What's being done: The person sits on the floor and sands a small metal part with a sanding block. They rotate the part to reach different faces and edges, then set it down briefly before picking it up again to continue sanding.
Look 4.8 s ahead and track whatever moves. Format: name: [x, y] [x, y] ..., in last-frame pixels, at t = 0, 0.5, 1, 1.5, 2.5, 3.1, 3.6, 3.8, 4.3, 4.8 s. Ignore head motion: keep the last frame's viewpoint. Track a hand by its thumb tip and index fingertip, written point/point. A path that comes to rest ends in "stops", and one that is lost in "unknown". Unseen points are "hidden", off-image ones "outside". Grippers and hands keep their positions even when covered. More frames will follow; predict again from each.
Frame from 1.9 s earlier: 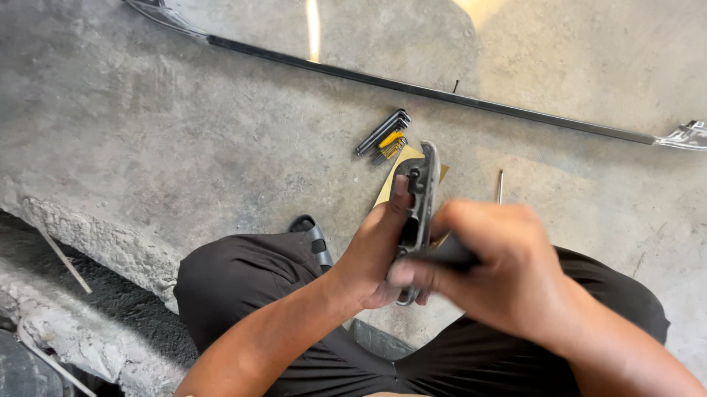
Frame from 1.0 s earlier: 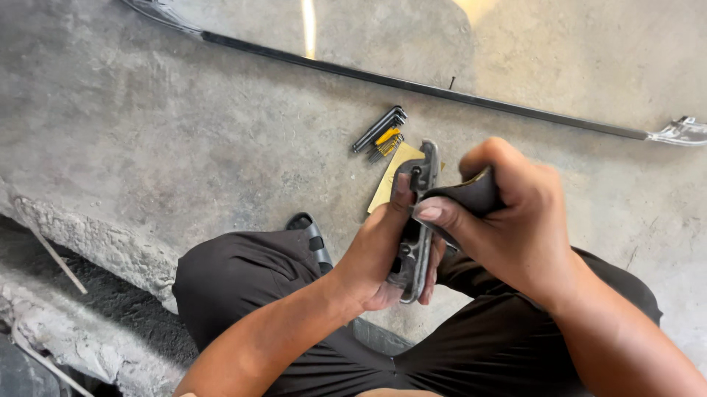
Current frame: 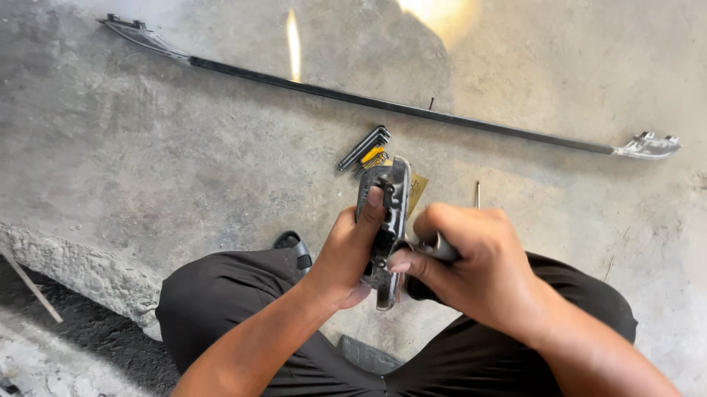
grey cast metal bracket: [388, 229] [403, 254] [395, 247] [396, 234] [386, 231] [363, 174] [376, 197] [371, 182] [349, 170] [330, 169]
folded dark sandpaper: [433, 254] [497, 169] [447, 209] [436, 224] [436, 233] [474, 243] [431, 241] [433, 273] [492, 230] [486, 202]
left hand: [371, 192]/[401, 225] [389, 212]/[420, 247] [380, 205]/[412, 237] [371, 188]/[414, 218] [359, 187]/[404, 228] [329, 146]/[380, 185] [346, 158]/[387, 192] [344, 157]/[390, 187] [311, 146]/[367, 170] [296, 152]/[353, 157]
right hand: [392, 262]/[426, 240] [463, 150]/[482, 145] [408, 205]/[440, 195] [404, 220]/[423, 217] [395, 238]/[423, 240] [408, 259]/[442, 239] [386, 255]/[415, 250] [395, 283]/[431, 265] [423, 246]/[467, 232] [450, 200]/[471, 184]

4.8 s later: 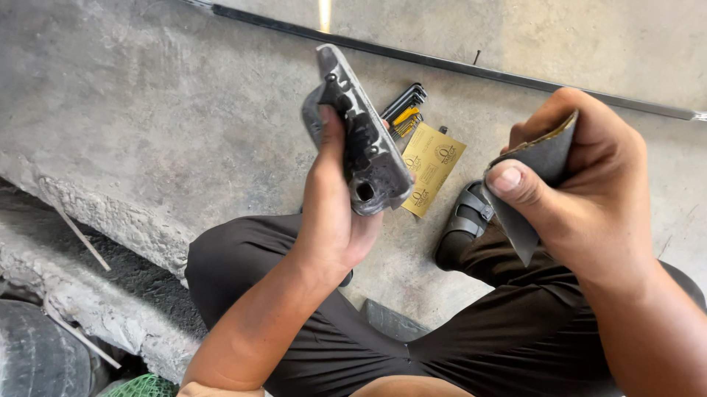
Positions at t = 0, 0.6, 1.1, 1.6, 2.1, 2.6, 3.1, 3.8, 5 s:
grey cast metal bracket: [358, 132] [359, 133] [360, 124] [349, 118] [335, 136] [327, 164] [324, 173] [348, 142] [387, 168]
folded dark sandpaper: [535, 176] [479, 137] [477, 127] [529, 137] [495, 126] [478, 118] [477, 114] [488, 126] [459, 264]
left hand: [322, 112]/[384, 120] [350, 133]/[378, 120] [361, 117]/[397, 113] [335, 132]/[385, 91] [319, 194]/[364, 90] [326, 226]/[355, 119] [327, 241]/[344, 122] [314, 129]/[368, 106] [420, 204]/[442, 155]
right hand: [493, 173]/[519, 155] [448, 137]/[484, 141] [451, 105]/[476, 116] [538, 67]/[532, 98] [501, 130]/[486, 81] [473, 134]/[460, 81] [469, 129]/[464, 73] [483, 115]/[471, 66] [493, 297]/[415, 243]

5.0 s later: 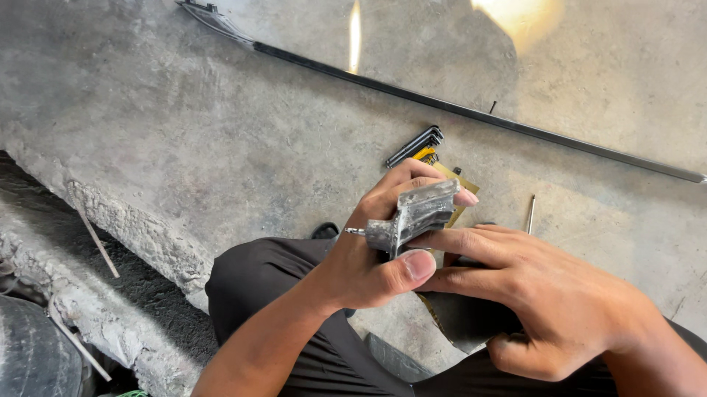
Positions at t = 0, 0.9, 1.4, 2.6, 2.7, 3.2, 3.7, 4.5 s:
grey cast metal bracket: [411, 216] [405, 211] [406, 193] [363, 248] [362, 260] [354, 278] [360, 281] [367, 237]
folded dark sandpaper: [470, 312] [558, 240] [502, 264] [432, 234] [442, 219] [438, 224] [442, 221] [541, 204]
left hand: [442, 256]/[462, 207] [418, 247]/[457, 193] [432, 223]/[446, 177] [395, 301]/[398, 207] [392, 310]/[394, 206] [380, 339]/[385, 209] [385, 352]/[390, 211] [387, 288]/[399, 183]
right hand: [502, 349]/[427, 285] [620, 247]/[561, 186] [485, 243]/[470, 214] [406, 275]/[386, 248] [403, 277]/[382, 250] [396, 284]/[383, 258] [403, 281]/[389, 258] [575, 213]/[572, 157]

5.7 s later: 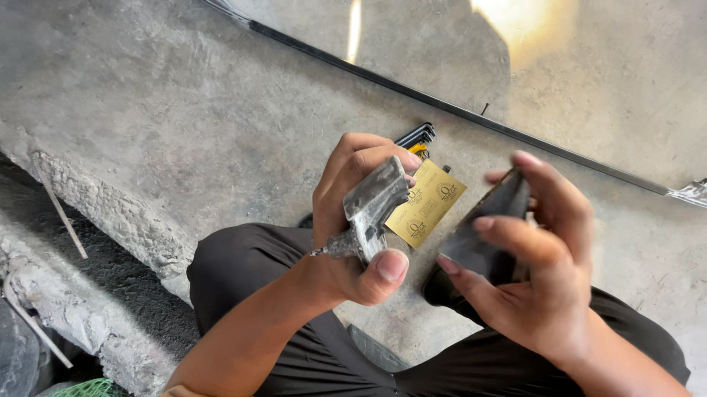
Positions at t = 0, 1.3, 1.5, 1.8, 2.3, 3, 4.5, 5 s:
grey cast metal bracket: [369, 212] [336, 253] [332, 265] [338, 276] [346, 277] [321, 257] [332, 259] [333, 246]
folded dark sandpaper: [488, 234] [397, 204] [402, 208] [391, 245] [406, 217] [388, 186] [400, 193] [420, 193]
left hand: [405, 260]/[407, 167] [364, 341]/[346, 186] [366, 326]/[335, 195] [363, 361]/[347, 200] [383, 365]/[360, 196] [347, 335]/[324, 183] [342, 344]/[334, 187] [350, 330]/[341, 179]
right hand: [445, 262]/[494, 222] [383, 275]/[352, 232] [383, 284]/[351, 239] [387, 259]/[356, 233] [396, 273]/[359, 243] [376, 248]/[347, 203] [380, 253]/[361, 209] [422, 257]/[414, 172]

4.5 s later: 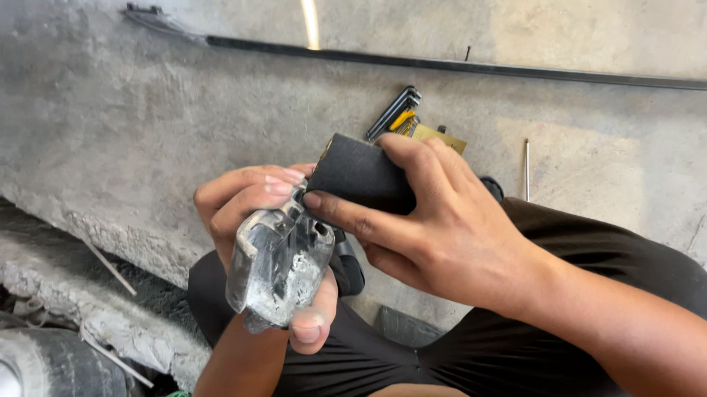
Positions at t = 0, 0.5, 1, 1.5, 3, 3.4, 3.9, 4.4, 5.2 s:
grey cast metal bracket: [282, 262] [279, 250] [282, 219] [297, 215] [298, 243] [323, 232] [316, 196] [309, 244] [340, 272]
folded dark sandpaper: [360, 174] [373, 170] [440, 175] [456, 160] [368, 227] [370, 238] [433, 189] [401, 195] [376, 203]
left hand: [295, 348]/[280, 188] [297, 333]/[285, 178] [293, 274]/[299, 155] [322, 262]/[326, 150] [329, 316]/[341, 176] [331, 281]/[361, 178] [321, 240]/[352, 151] [350, 310]/[325, 167] [401, 307]/[338, 211]
right hand: [360, 239]/[317, 202] [401, 234]/[349, 152] [471, 167]/[413, 132] [485, 124]/[431, 115] [407, 251]/[337, 232] [409, 266]/[346, 242] [440, 238]/[418, 139] [374, 219]/[379, 187] [343, 223]/[381, 210]

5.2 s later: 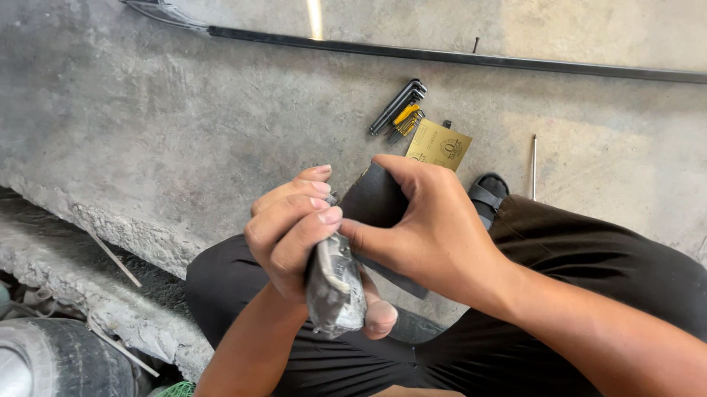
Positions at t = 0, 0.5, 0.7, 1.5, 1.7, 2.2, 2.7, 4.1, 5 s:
grey cast metal bracket: [335, 276] [327, 291] [324, 294] [325, 292] [327, 297] [322, 289] [318, 278] [338, 283] [340, 272]
folded dark sandpaper: [373, 205] [367, 212] [365, 216] [362, 221] [363, 224] [362, 201] [364, 207] [382, 219] [390, 213]
left hand: [395, 312]/[334, 214] [378, 328]/[323, 221] [376, 326]/[325, 222] [381, 340]/[326, 224] [380, 339]/[325, 223] [378, 328]/[326, 217] [376, 310]/[329, 210] [401, 332]/[350, 207] [386, 314]/[351, 206]
right hand: [340, 225]/[379, 211] [334, 225]/[354, 214] [335, 230]/[357, 220] [342, 231]/[363, 223] [344, 233]/[370, 213] [335, 240]/[356, 215] [338, 234]/[355, 220] [362, 236]/[376, 235] [368, 220]/[391, 233]

